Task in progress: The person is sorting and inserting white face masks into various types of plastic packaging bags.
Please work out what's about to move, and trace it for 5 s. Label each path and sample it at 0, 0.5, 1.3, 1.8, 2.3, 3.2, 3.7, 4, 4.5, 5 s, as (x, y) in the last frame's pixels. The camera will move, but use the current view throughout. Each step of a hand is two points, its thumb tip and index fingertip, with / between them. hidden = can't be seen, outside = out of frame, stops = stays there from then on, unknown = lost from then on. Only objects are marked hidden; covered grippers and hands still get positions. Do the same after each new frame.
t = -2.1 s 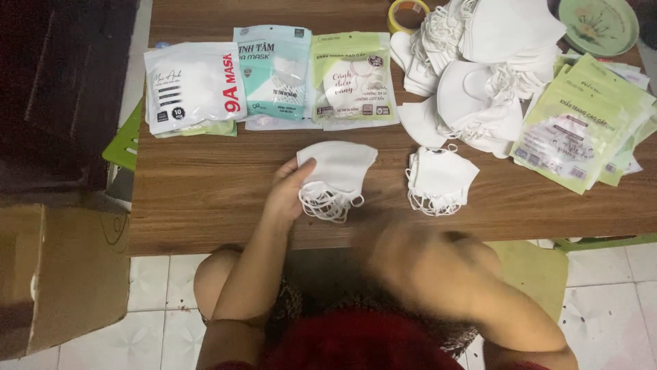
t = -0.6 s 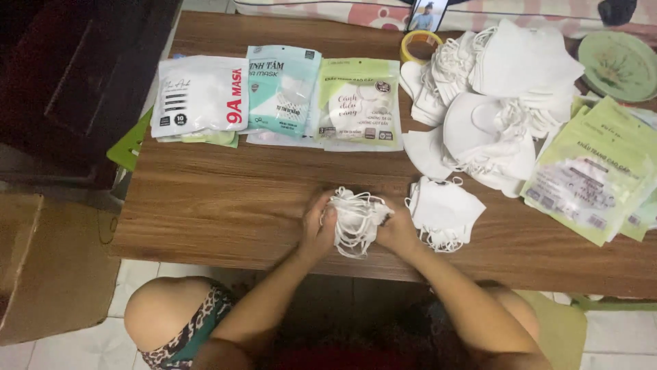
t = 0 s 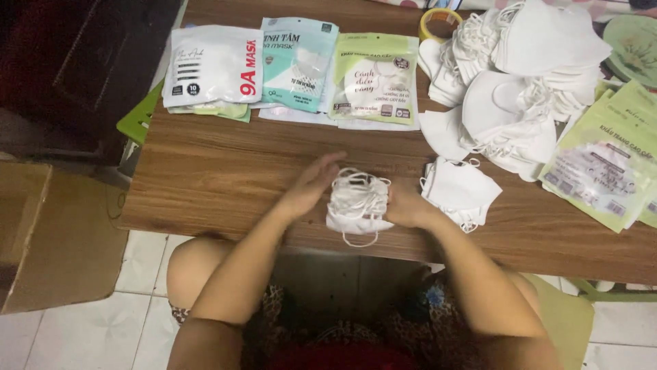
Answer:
thick stack of white face masks: (358, 203) (353, 184) (353, 187) (353, 188) (354, 191) stops
left hand: (344, 174)/(348, 159) (343, 179)/(336, 164) (336, 172)/(349, 165) (337, 172)/(350, 167) stops
right hand: (370, 217)/(366, 203) (370, 172)/(379, 148) (383, 179)/(387, 153) (384, 181)/(381, 169) (386, 180)/(382, 170) (377, 186)/(381, 157) (378, 191)/(378, 173) (378, 187)/(378, 166) (375, 187)/(379, 158) (376, 189)/(375, 172)

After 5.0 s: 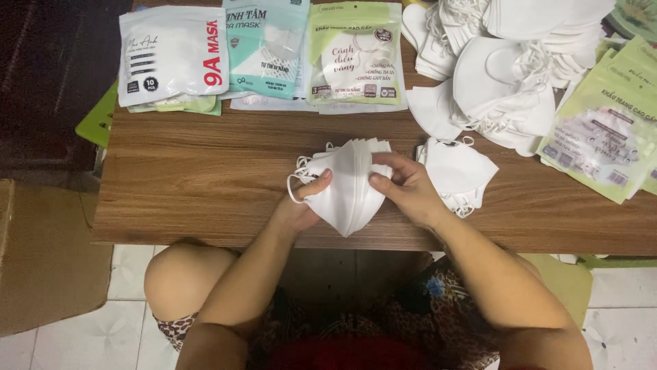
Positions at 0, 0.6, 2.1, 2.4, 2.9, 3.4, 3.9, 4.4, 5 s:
thick stack of white face masks: (347, 187) (348, 186) (351, 162) (339, 166) (331, 178) (261, 121) (260, 126) (256, 126) (210, 117)
thin bunch of white face masks: hidden hidden (395, 151) (395, 151) (395, 151) (394, 148) (485, 168) stops
light green plastic mask bag: (601, 127) (601, 127) (601, 127) (601, 127) (601, 127) (601, 127) (601, 127) (618, 122) (445, 184)
left hand: (331, 172)/(343, 161) (328, 173)/(340, 163) (348, 182)/(331, 160) (331, 189)/(320, 156) (325, 181)/(315, 164) (272, 135)/(273, 131) (269, 138)/(270, 134) (266, 139)/(267, 135) (228, 131)/(226, 128)
right hand: (370, 180)/(369, 159) (371, 180)/(368, 159) (374, 172)/(388, 135) (350, 191)/(362, 144) (351, 191)/(354, 155) (387, 163)/(377, 141) (523, 150)/(522, 139) (546, 152)/(551, 146) (439, 121)/(440, 120)

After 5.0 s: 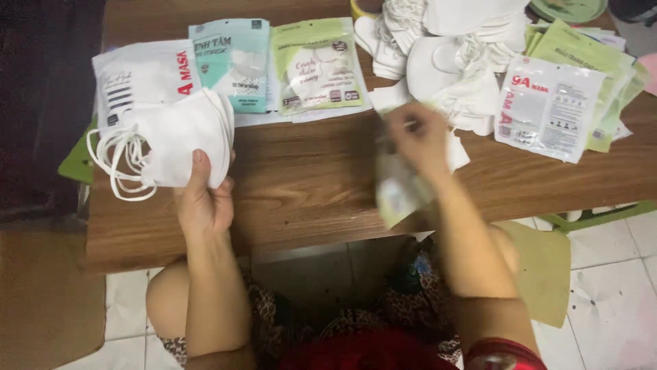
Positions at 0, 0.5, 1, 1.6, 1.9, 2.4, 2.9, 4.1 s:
thick stack of white face masks: (179, 140) (214, 141) (333, 189) (375, 131) (319, 175) (326, 180) (293, 197) (303, 21)
light green plastic mask bag: (404, 175) (300, 193) (292, 189) (292, 188) (270, 187) (270, 188) (286, 188) (299, 22)
left hand: (197, 150)/(196, 148) (220, 148)/(210, 150) (327, 204)/(318, 190) (335, 181)/(312, 146) (311, 183)/(301, 171) (292, 177)/(290, 174) (321, 186)/(315, 168) (280, 69)/(302, 29)
right hand: (390, 120)/(391, 119) (302, 137)/(293, 137) (338, 195)/(331, 176) (382, 137)/(383, 106) (327, 169)/(325, 151) (332, 185)/(333, 169) (314, 192)/(316, 186) (396, 143)/(390, 132)

